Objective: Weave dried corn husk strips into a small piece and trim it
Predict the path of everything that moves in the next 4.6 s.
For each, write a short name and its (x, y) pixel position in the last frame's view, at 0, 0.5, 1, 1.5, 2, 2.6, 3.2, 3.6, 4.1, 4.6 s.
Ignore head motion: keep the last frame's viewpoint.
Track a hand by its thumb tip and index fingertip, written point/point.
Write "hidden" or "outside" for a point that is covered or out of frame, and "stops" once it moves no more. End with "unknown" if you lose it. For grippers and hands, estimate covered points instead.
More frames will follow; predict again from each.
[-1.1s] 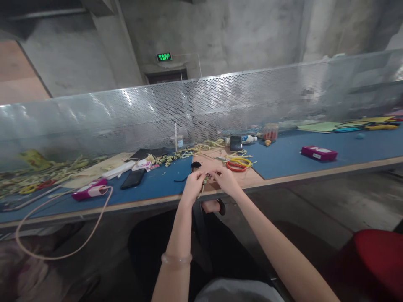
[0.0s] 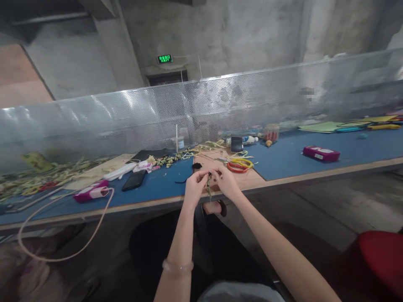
left hand: (209, 176)/(209, 173) (210, 177)/(210, 172) (207, 175)/(210, 173) (206, 174)/(209, 172) (205, 174)/(208, 172) (204, 173)/(206, 174) (203, 171)/(205, 172) (204, 171)/(206, 173) (207, 180)/(208, 182) (207, 179)/(211, 182)
right hand: (213, 171)/(211, 175) (211, 171)/(209, 175) (211, 172)/(209, 175) (214, 176)/(209, 172) (214, 176)/(208, 172) (219, 178)/(207, 173) (214, 170)/(212, 175) (208, 170)/(207, 176) (211, 175)/(210, 177) (214, 176)/(214, 179)

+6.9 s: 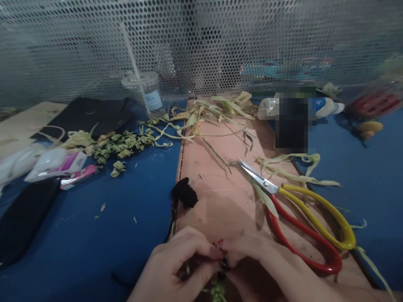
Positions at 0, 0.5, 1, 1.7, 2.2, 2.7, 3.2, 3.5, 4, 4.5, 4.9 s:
small woven corn husk piece with black cord: (218, 289) (229, 300) (227, 299) (234, 296) (234, 277) (230, 272) (223, 267) (220, 267) (222, 271) stops
left hand: (212, 263)/(219, 270) (217, 275)/(224, 269) (214, 276)/(221, 281) (219, 265)/(219, 272) (208, 260)/(222, 244) (216, 259)/(223, 258) (209, 249)/(219, 254) (208, 247)/(218, 251) (209, 247)/(218, 254) (211, 248)/(220, 254) (212, 247)/(221, 256)
right hand: (240, 267)/(220, 250) (241, 273)/(215, 250) (238, 267)/(228, 272) (242, 272)/(233, 283) (239, 263)/(239, 272) (232, 258)/(232, 261) (233, 257)/(231, 261) (234, 258)/(229, 256) (235, 255)/(230, 256) (236, 255)/(231, 255) (232, 252)/(224, 248)

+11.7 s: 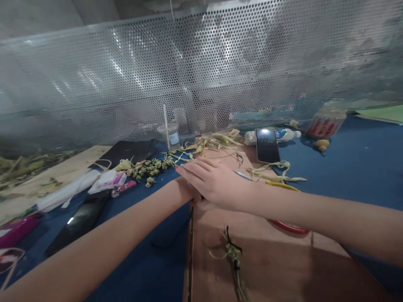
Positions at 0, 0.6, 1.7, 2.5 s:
small woven corn husk piece with black cord: (234, 256) (228, 230) (222, 233) (229, 235)
right hand: (192, 196)/(179, 182) (241, 224)/(239, 226) (232, 239)/(225, 247) (237, 227)/(234, 232)

